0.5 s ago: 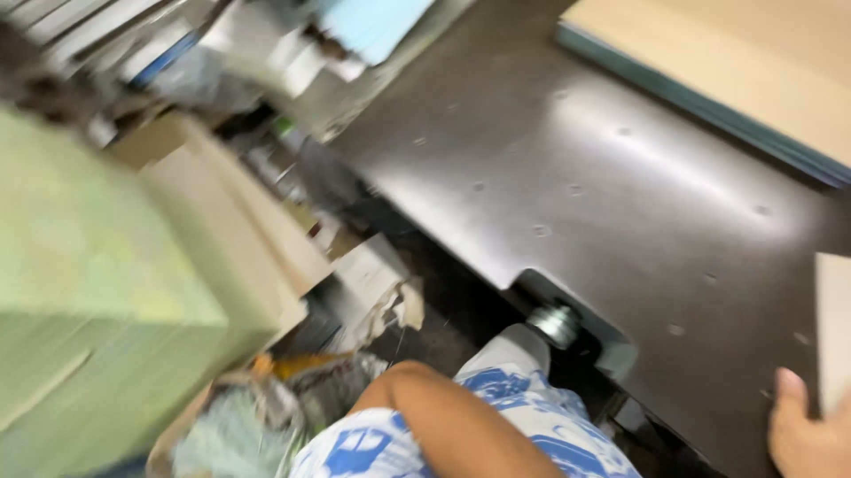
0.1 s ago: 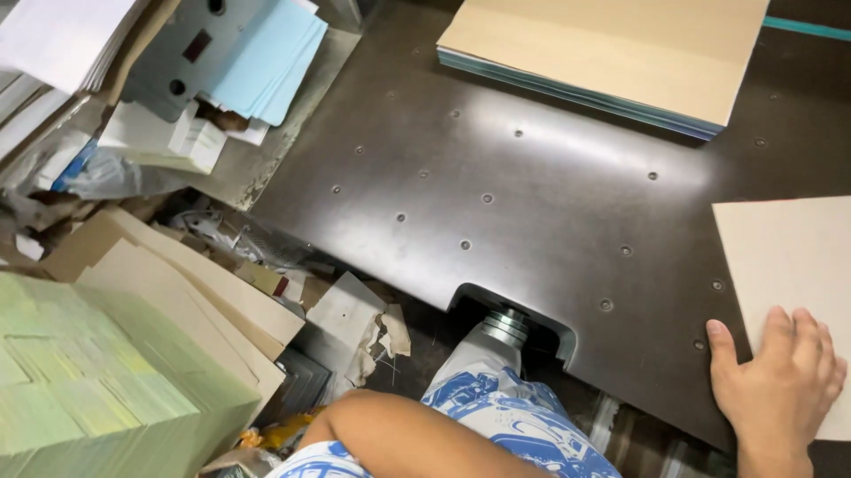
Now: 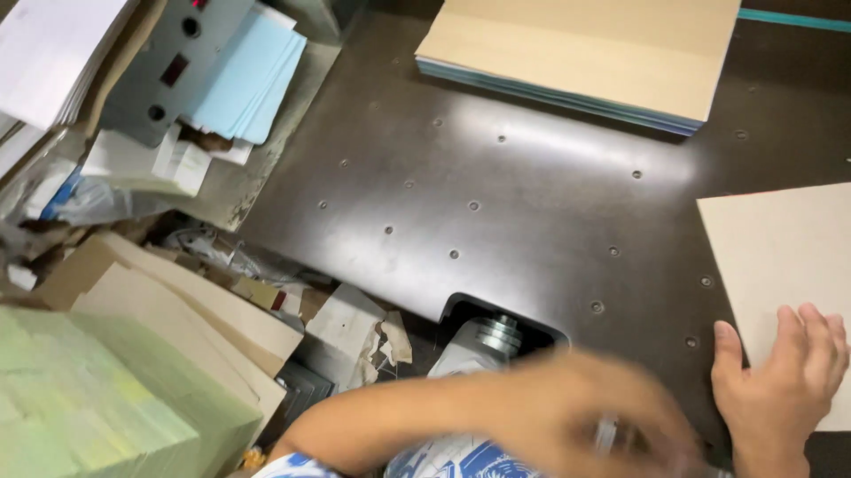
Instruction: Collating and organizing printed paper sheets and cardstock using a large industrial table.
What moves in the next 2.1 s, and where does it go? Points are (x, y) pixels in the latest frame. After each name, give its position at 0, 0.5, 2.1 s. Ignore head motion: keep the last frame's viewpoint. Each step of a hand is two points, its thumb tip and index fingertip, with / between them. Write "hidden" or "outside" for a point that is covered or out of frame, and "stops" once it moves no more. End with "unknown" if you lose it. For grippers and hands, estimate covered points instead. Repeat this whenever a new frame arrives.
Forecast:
left hand: (626, 435)/(636, 410) (386, 33)/(386, 28) (381, 108)/(385, 103)
right hand: (723, 333)/(776, 329) (674, 111)/(676, 113) (702, 186)/(699, 190)

